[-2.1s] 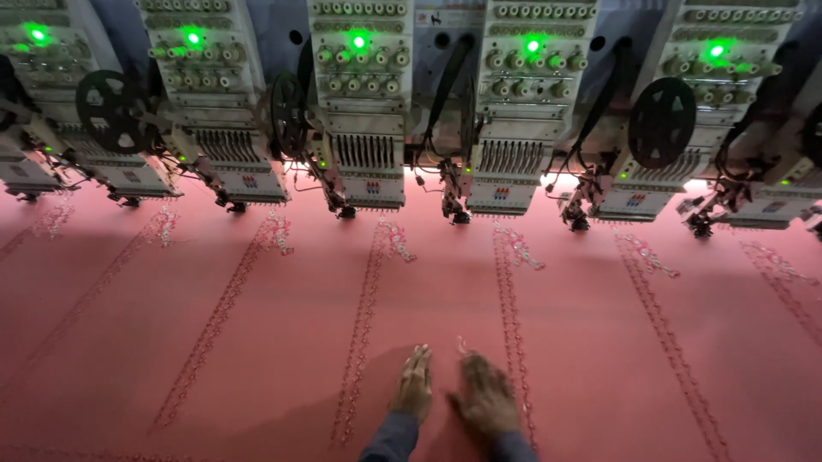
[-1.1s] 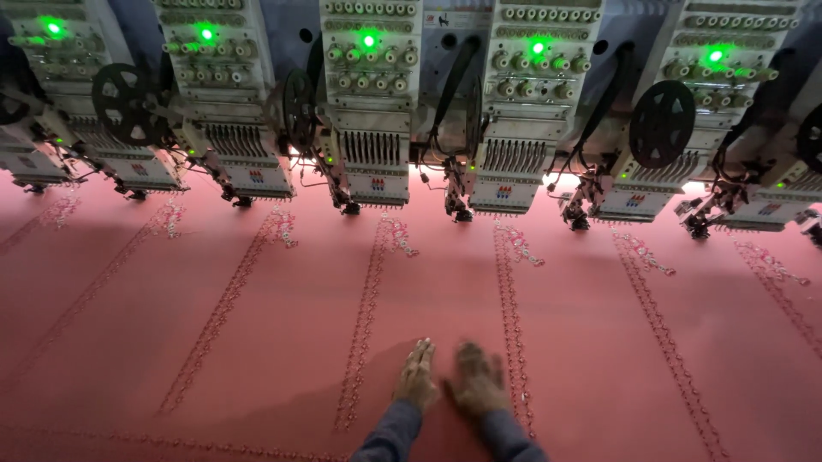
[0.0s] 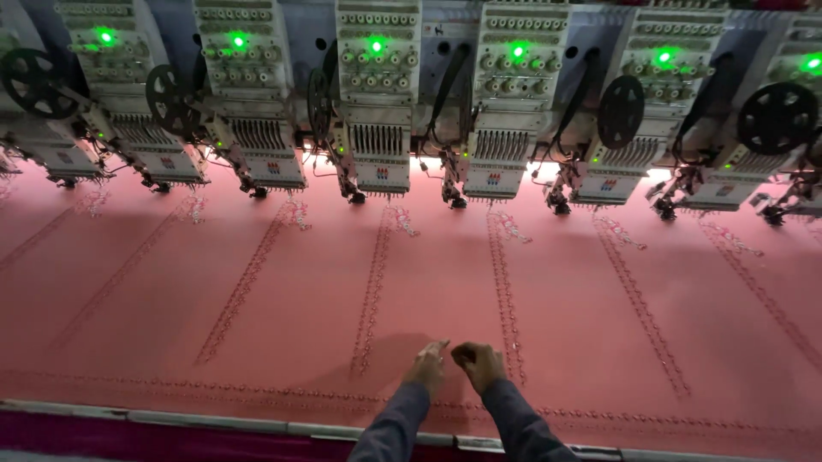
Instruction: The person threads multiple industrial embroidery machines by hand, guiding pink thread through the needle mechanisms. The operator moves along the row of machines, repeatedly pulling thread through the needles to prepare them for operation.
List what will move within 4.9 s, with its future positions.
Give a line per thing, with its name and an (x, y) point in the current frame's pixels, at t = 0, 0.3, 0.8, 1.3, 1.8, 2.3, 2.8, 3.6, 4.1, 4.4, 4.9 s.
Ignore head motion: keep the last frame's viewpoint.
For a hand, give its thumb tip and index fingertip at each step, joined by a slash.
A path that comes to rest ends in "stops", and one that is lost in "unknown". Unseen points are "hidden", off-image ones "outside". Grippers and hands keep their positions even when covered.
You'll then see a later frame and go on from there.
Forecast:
loose pink thread scrap: (453, 349) (450, 367) outside outside hidden hidden hidden hidden hidden hidden hidden
left hand: (439, 357)/(446, 335) (448, 366)/(452, 355) outside outside outside unknown
right hand: (458, 355)/(451, 351) (458, 372)/(449, 361) outside outside outside unknown

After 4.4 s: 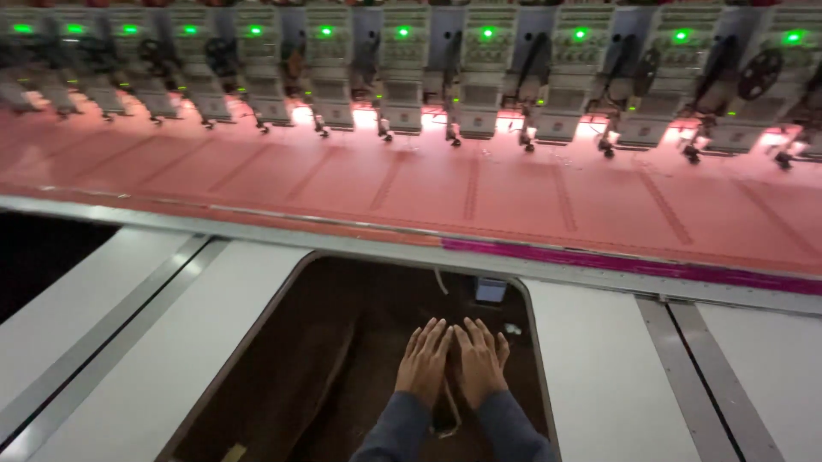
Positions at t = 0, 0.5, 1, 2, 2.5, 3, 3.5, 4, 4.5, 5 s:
pink embroidery thread: hidden hidden hidden hidden hidden hidden (710, 179) (729, 180) (714, 188) (734, 192)
left hand: (444, 357)/(450, 328) (462, 291)/(475, 272) (476, 253)/(490, 234) (494, 242)/(510, 229) (550, 229)/(554, 215) (687, 216)/(692, 199) (706, 212)/(714, 199) (709, 208)/(714, 197) (707, 190)/(710, 189) (734, 199)/(739, 198)
right hand: (458, 358)/(455, 326) (476, 294)/(480, 275) (482, 246)/(494, 239) (506, 240)/(517, 236) (572, 221)/(573, 213) (701, 187)/(700, 186) (709, 180)/(713, 181) (728, 180)/(723, 181) (725, 188)/(717, 190) (735, 186)/(727, 190)

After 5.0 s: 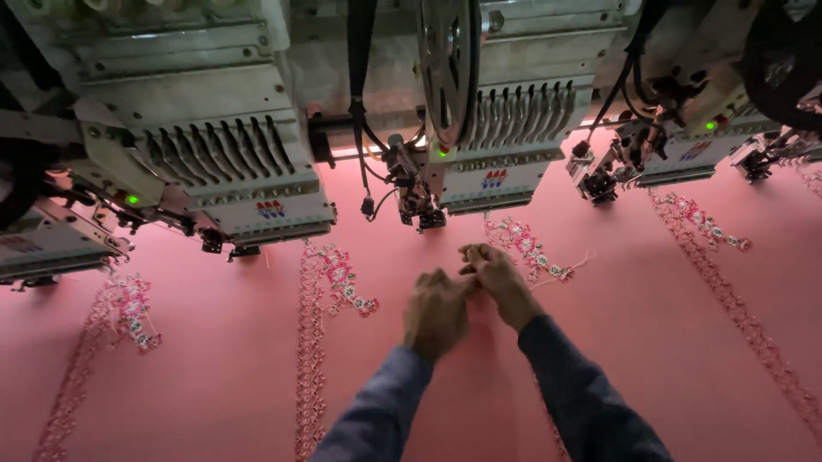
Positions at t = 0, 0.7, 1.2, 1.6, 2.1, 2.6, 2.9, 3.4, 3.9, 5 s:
pink embroidery thread: (464, 267) (470, 208) hidden hidden hidden hidden hidden hidden hidden hidden
pink embroidery thread: hidden hidden hidden hidden hidden (413, 231) (414, 229) (409, 262) (401, 251) (433, 217)
left hand: (457, 298)/(467, 292) (483, 337)/(505, 344) (443, 311)/(456, 315) (261, 339)/(273, 321) (315, 332)/(326, 322) (364, 330)/(378, 321) (364, 329)/(375, 321) (371, 275)/(384, 270) (396, 249)/(410, 240) (361, 296)/(375, 283)
right hand: (468, 249)/(459, 252) (471, 202)/(470, 196) (483, 214)/(483, 210) (344, 292)/(343, 288) (377, 252)/(375, 250) (409, 234)/(410, 233) (410, 232)/(409, 237) (411, 263)/(409, 261) (399, 275)/(394, 272) (437, 224)/(437, 218)

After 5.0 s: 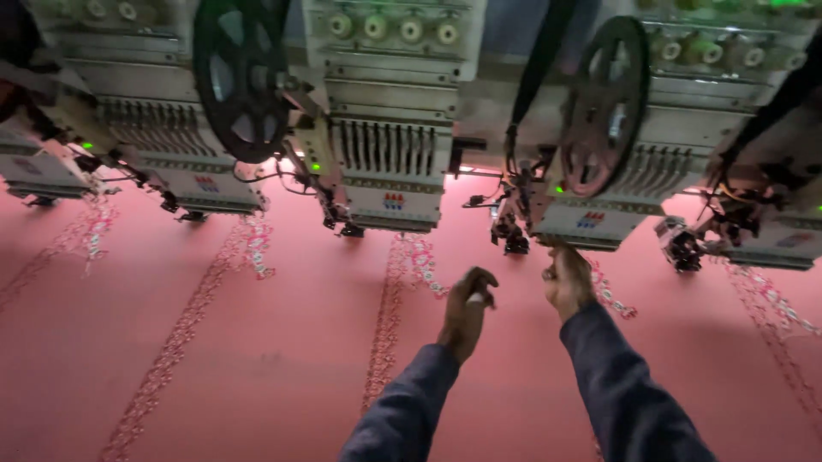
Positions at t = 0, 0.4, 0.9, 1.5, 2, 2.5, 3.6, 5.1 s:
pink embroidery thread: hidden hidden (407, 240) (416, 250) (443, 279) (429, 242) (438, 255) (434, 248)
left hand: (478, 293)/(496, 284) (399, 258)/(400, 254) (413, 244)/(410, 233) (420, 259)/(424, 253) (437, 287)/(438, 282) (428, 243)/(429, 238) (428, 265)/(434, 259) (433, 282)/(433, 283)
right hand: (547, 251)/(547, 245) (512, 296)/(507, 293) (512, 308)/(507, 307) (515, 307)/(511, 306) (457, 279)/(454, 278) (452, 283)/(451, 279) (448, 259)/(446, 251) (432, 227)/(433, 224)

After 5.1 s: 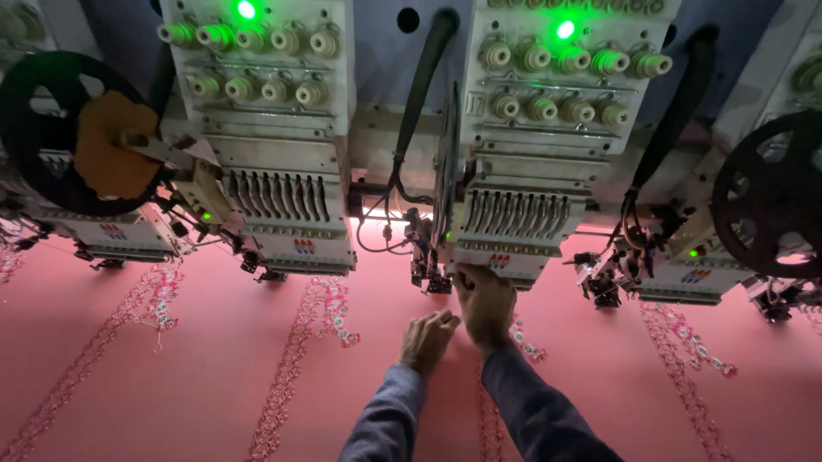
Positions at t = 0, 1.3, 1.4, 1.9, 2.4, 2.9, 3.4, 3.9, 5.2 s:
pink embroidery thread: (456, 293) (462, 318) (462, 316) (463, 305) (453, 269) (454, 271) (458, 309) (463, 346) (455, 351)
left hand: (454, 326)/(454, 327) (449, 332)/(456, 338) (448, 332)/(456, 338) (447, 334)/(456, 338) (450, 342)/(458, 349) (461, 348)/(472, 352) unknown
right hand: (454, 272)/(456, 270) (475, 324)/(467, 317) (477, 324)/(465, 316) (473, 305)/(462, 299) (459, 266)/(453, 247) (450, 266)/(455, 249) (462, 326)/(461, 335) (493, 353)/(472, 353) (478, 363)/(459, 363)

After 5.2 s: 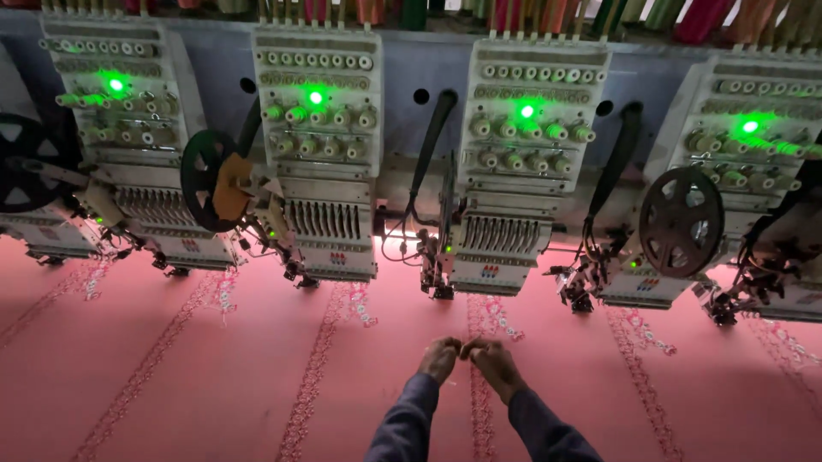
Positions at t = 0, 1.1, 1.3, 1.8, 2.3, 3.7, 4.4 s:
pink embroidery thread: (459, 352) (465, 350) (475, 353) (461, 368) (466, 368) (461, 367) (469, 304)
left hand: (454, 356)/(464, 353) (451, 345)/(467, 337) (467, 377)/(478, 379) (446, 346)/(458, 337) (452, 372)/(470, 374) (453, 352)/(467, 350) (478, 431)/(494, 426)
right hand: (478, 359)/(462, 359) (489, 374)/(466, 371) (478, 346)/(470, 349) (486, 397)/(465, 399) (485, 368)/(468, 371) (467, 381)/(461, 377) (475, 304)/(466, 301)

